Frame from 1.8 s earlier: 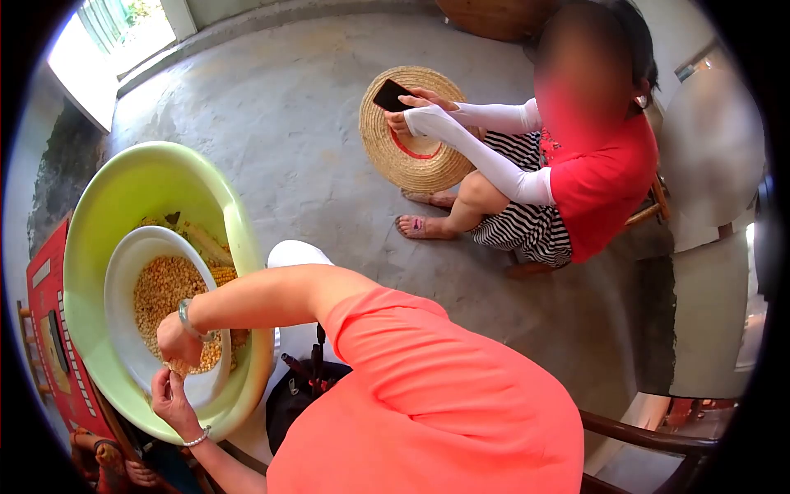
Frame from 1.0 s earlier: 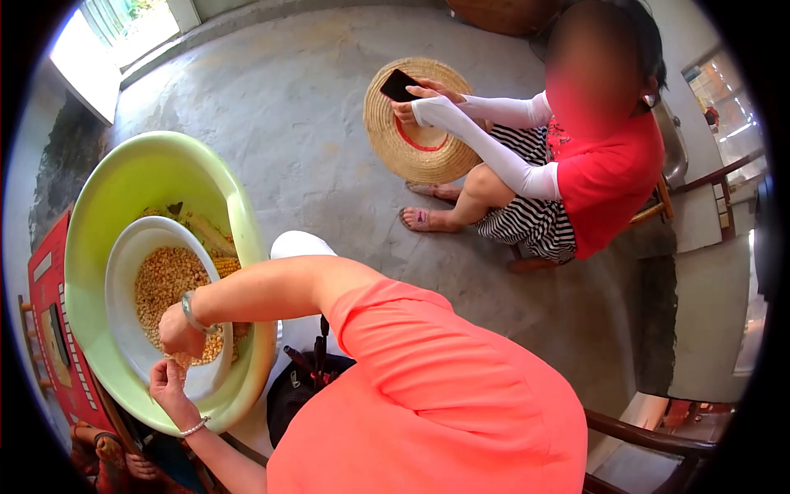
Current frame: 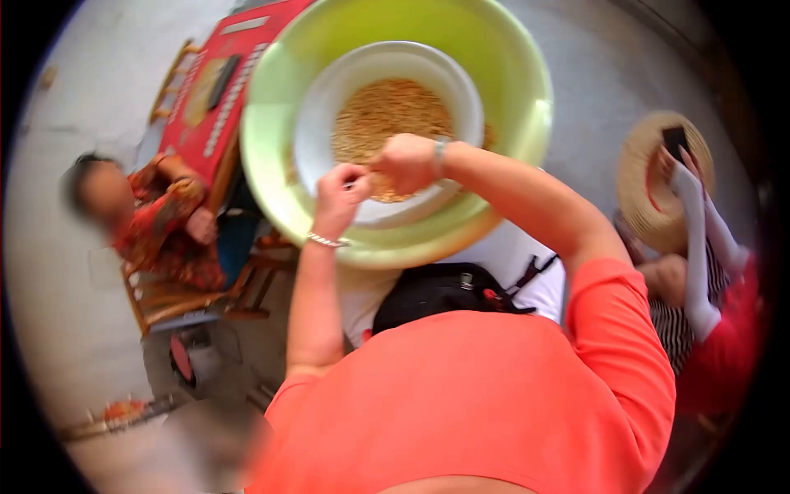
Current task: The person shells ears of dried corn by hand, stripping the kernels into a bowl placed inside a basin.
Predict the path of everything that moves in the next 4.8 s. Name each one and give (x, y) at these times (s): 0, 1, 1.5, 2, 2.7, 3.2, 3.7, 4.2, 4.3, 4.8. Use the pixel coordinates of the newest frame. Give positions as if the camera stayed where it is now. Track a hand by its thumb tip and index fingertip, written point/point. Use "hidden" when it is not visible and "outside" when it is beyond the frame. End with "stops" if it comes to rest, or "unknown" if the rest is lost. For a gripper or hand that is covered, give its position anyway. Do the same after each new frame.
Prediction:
left hand: (368, 177)/(367, 178) (359, 172)/(359, 167) (361, 168)/(359, 168) (355, 159)/(352, 160) (372, 176)/(367, 178) (367, 181)/(361, 174) (365, 181)/(362, 173) (370, 173)/(367, 177) (370, 173)/(368, 175) (368, 179)/(366, 179)
right hand: (397, 185)/(389, 179) (389, 183)/(387, 171) (393, 179)/(388, 166) (397, 177)/(392, 165) (394, 183)/(380, 168) (392, 180)/(381, 163) (393, 180)/(390, 164) (394, 179)/(389, 169) stops

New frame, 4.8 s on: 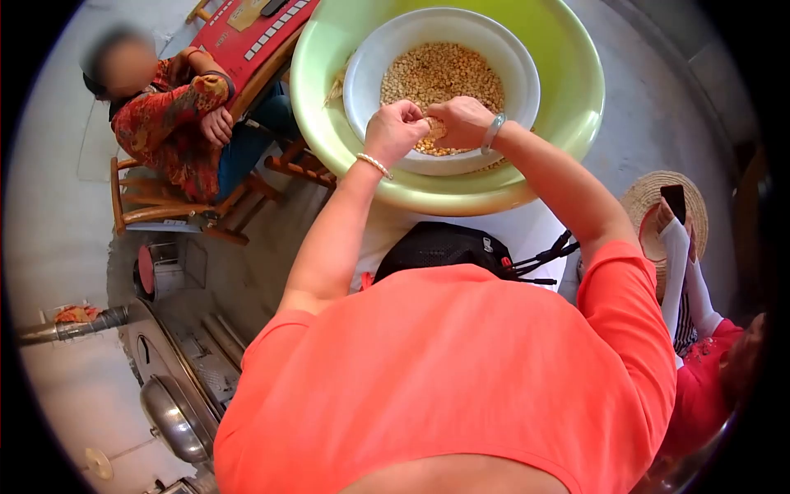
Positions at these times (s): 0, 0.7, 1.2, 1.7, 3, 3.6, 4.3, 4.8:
partly shelled ear of dried corn: (433, 127) (435, 125) (435, 122) (433, 115) (433, 123) (422, 108) stops
left hand: (420, 122)/(418, 122) (426, 123)/(423, 117) (424, 118)/(421, 115) (425, 108)/(420, 109) (427, 124)/(422, 120) (429, 105)/(423, 121) (424, 104)/(423, 108) (420, 98)/(422, 118)
right hand: (440, 140)/(437, 122) (444, 133)/(440, 118) (446, 126)/(440, 115) (447, 122)/(443, 112) (446, 136)/(446, 118) (441, 124)/(449, 108) (436, 127)/(440, 102) (436, 124)/(441, 109)

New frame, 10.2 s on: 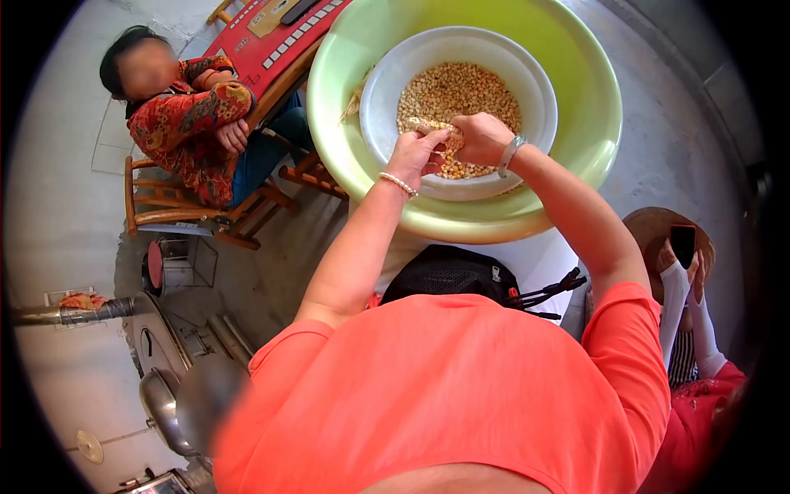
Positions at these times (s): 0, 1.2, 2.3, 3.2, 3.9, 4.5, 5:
left hand: (445, 131)/(444, 140) (432, 127)/(431, 127) (446, 135)/(446, 143) (440, 131)/(441, 140) (441, 127)/(443, 135) (440, 129)/(443, 132) (445, 133)/(442, 144)

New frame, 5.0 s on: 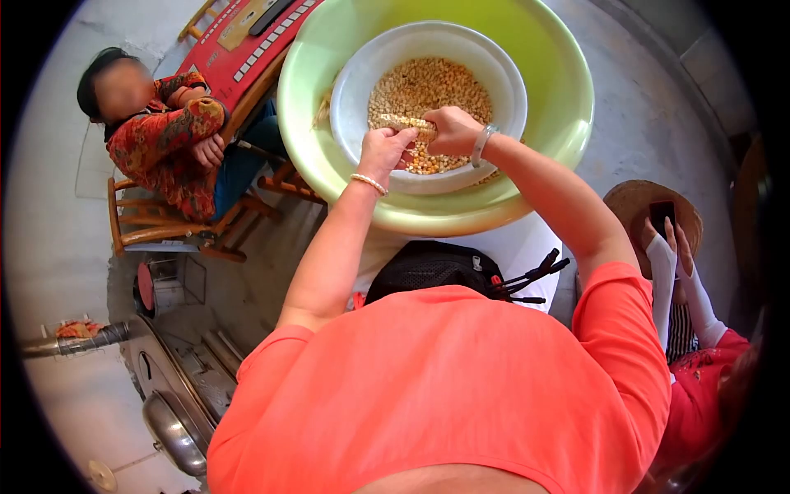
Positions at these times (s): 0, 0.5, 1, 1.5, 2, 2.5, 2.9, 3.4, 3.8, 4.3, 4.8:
partly shelled ear of dried corn: (407, 126) (411, 127) (412, 126) (416, 122) (413, 126) (416, 127) (416, 121) (416, 121) (418, 113) (416, 118) (418, 121)
left hand: (414, 129)/(412, 140) (414, 128)/(414, 138) (415, 127)/(414, 137) (415, 127)/(418, 135) (416, 130)/(411, 129) (419, 129)/(413, 121) (418, 117)/(419, 128) (418, 118)/(417, 133) (417, 113)/(420, 129) (419, 125)/(421, 130) (420, 122)/(426, 132)
right hand: (433, 149)/(431, 135) (435, 146)/(436, 135) (438, 146)/(436, 136) (435, 148)/(435, 136) (437, 147)/(438, 137) (433, 151)/(441, 142) (432, 148)/(439, 140) (438, 154)/(437, 150) (432, 146)/(435, 140) (437, 140)/(440, 133) (426, 150)/(446, 142)

